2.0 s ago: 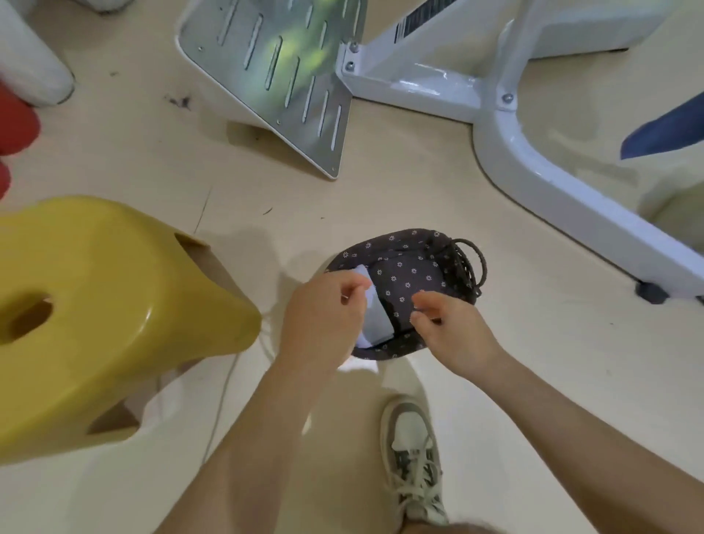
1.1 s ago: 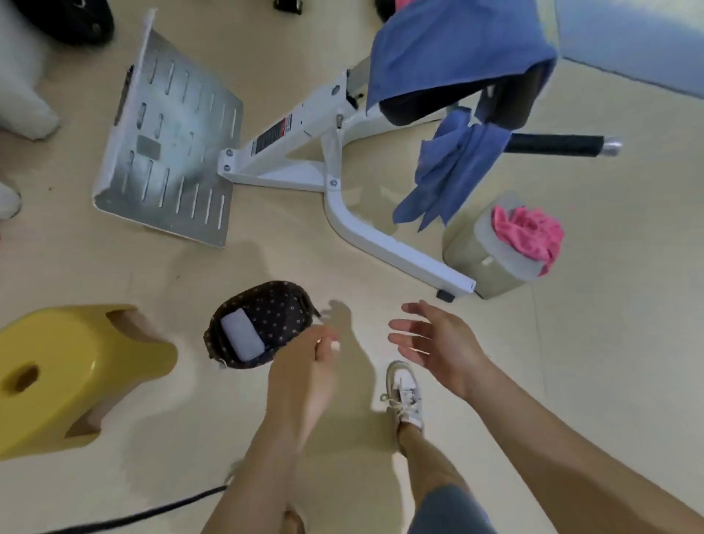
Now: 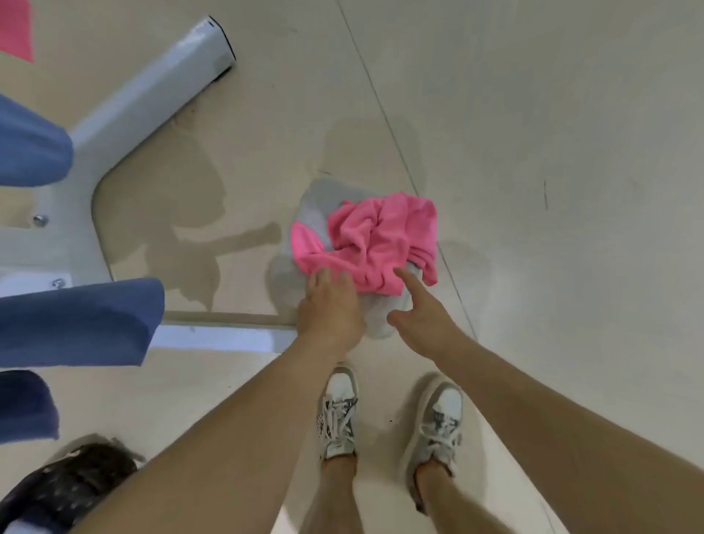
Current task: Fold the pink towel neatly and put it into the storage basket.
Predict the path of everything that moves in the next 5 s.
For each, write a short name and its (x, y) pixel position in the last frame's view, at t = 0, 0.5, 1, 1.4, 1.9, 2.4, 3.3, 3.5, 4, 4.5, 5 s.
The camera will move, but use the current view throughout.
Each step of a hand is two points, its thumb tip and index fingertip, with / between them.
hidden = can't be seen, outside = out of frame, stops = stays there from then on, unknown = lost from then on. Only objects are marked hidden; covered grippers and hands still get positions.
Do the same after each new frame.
pink towel: (372, 240) (379, 230) hidden hidden hidden hidden hidden hidden outside outside outside
left hand: (346, 306)/(343, 282) (350, 227)/(355, 237) unknown
right hand: (393, 310)/(390, 265) (384, 247)/(381, 248) unknown

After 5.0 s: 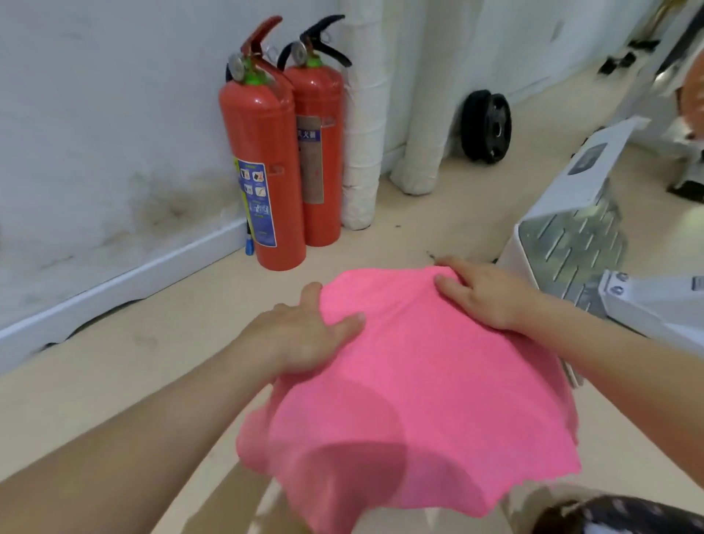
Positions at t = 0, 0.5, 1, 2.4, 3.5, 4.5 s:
pink towel: (412, 391) (419, 378) (433, 370) (436, 434) (374, 320) (255, 262)
left hand: (359, 314)/(316, 291) (326, 286)/(299, 292) (313, 499)/(325, 469) (406, 334)/(405, 324) (229, 170)/(222, 162) (96, 99)/(110, 73)
right hand: (436, 276)/(437, 263) (466, 308)/(473, 266) (544, 399)/(553, 419) (404, 322)/(391, 324) (487, 304)/(466, 290) (460, 211)/(434, 196)

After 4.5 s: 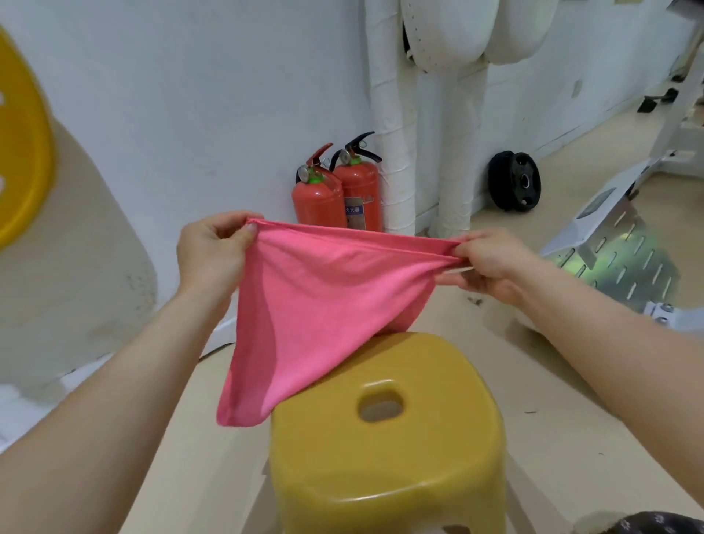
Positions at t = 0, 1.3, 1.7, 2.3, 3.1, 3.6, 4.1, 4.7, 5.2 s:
pink towel: (324, 297) (398, 443) (385, 444) (365, 438) (389, 426) (388, 428) (392, 432) (393, 420) (390, 417)
left hand: (252, 220)/(261, 209) outside (260, 367)/(266, 388) (290, 337)/(300, 325) (271, 362)/(263, 358) (268, 362)/(263, 357) (273, 362)/(276, 360) (271, 328)/(273, 338) (284, 359)/(294, 352)
right hand: (455, 258)/(436, 250) (555, 488)/(553, 438) (336, 386)/(341, 386) (305, 345)/(295, 344) (397, 328)/(394, 314) (408, 309)/(404, 310) (416, 321)/(417, 323) (415, 282)/(410, 284) (429, 298)/(431, 288)

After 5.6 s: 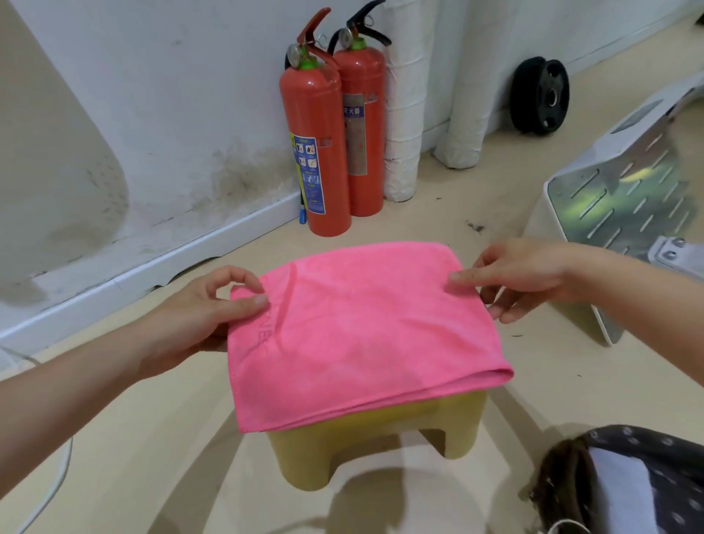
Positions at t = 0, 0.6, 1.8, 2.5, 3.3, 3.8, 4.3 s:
pink towel: (365, 330) (363, 330) (371, 313) (381, 328) (367, 304) (416, 176) (354, 295)
left hand: (278, 309)/(267, 298) (288, 341)/(271, 323) (261, 373)/(263, 362) (340, 307)/(356, 310) (385, 211)/(372, 203) (413, 150)/(421, 144) (263, 322)/(274, 311)
right hand: (448, 288)/(473, 301) (476, 330)/(480, 326) (519, 337)/(520, 320) (456, 289)/(456, 281) (370, 226)/(362, 225) outside (451, 230)/(435, 231)

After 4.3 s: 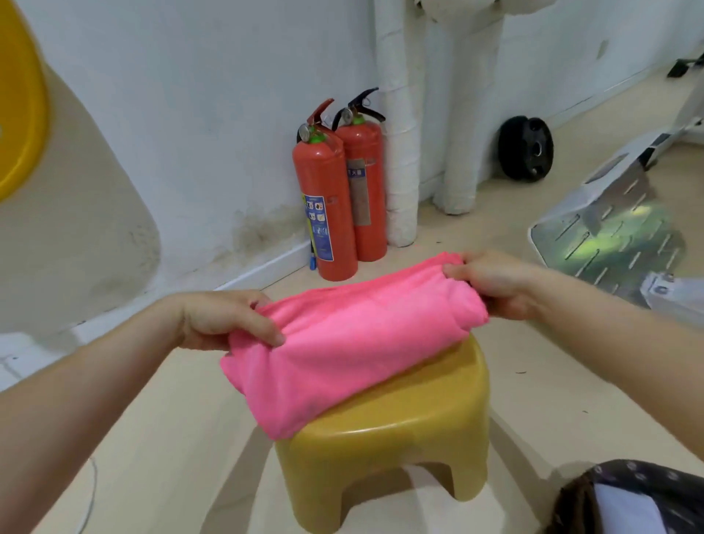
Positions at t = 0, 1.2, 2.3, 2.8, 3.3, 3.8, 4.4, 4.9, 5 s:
pink towel: (357, 336) (363, 341) (374, 331) (379, 340) (388, 344) (331, 381) (351, 344) (343, 330) (346, 334)
left hand: (283, 359)/(291, 351) (247, 376)/(254, 380) (274, 303)/(269, 300) (288, 354)/(297, 344) (312, 371)/(319, 361) (304, 322)/(312, 325) (299, 358)/(319, 342) (322, 375)/(310, 369) (331, 376)/(319, 364)
right hand: (440, 277)/(427, 278) (491, 348)/(503, 344) (433, 286)/(436, 266) (425, 292)/(453, 305) (425, 260)/(421, 236) (340, 357)/(308, 313) (340, 417)/(321, 390) (378, 345)/(373, 352) (381, 329)/(379, 340)

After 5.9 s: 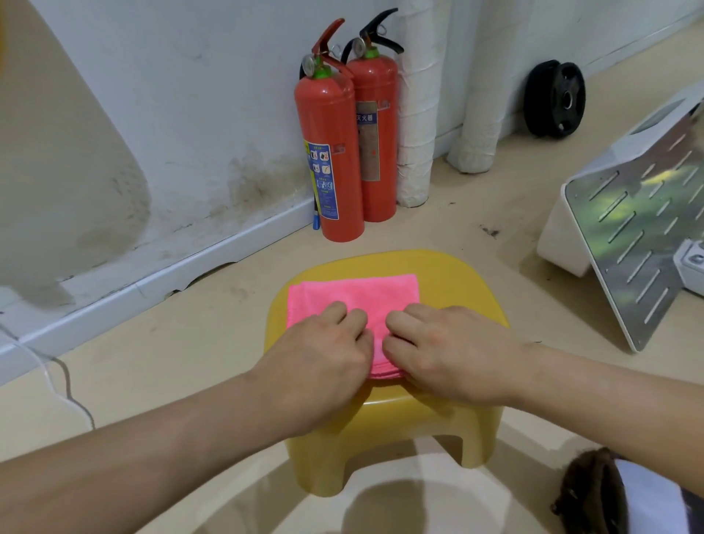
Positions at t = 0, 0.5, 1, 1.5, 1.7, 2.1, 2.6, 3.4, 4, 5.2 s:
pink towel: (363, 310) (359, 314) (364, 311) (407, 282) (478, 269) (653, 349) outside outside outside hidden
left hand: (343, 351)/(339, 360) (318, 298)/(342, 296) (332, 287)/(333, 285) (384, 268)/(389, 267) (442, 255)/(466, 249) (653, 390)/(666, 357) outside outside outside/(702, 512) unknown
right hand: (412, 354)/(417, 356) (384, 293)/(400, 297) (384, 297)/(387, 282) (433, 282)/(418, 264) (528, 282)/(508, 257) (674, 323)/(632, 321) outside outside outside unknown

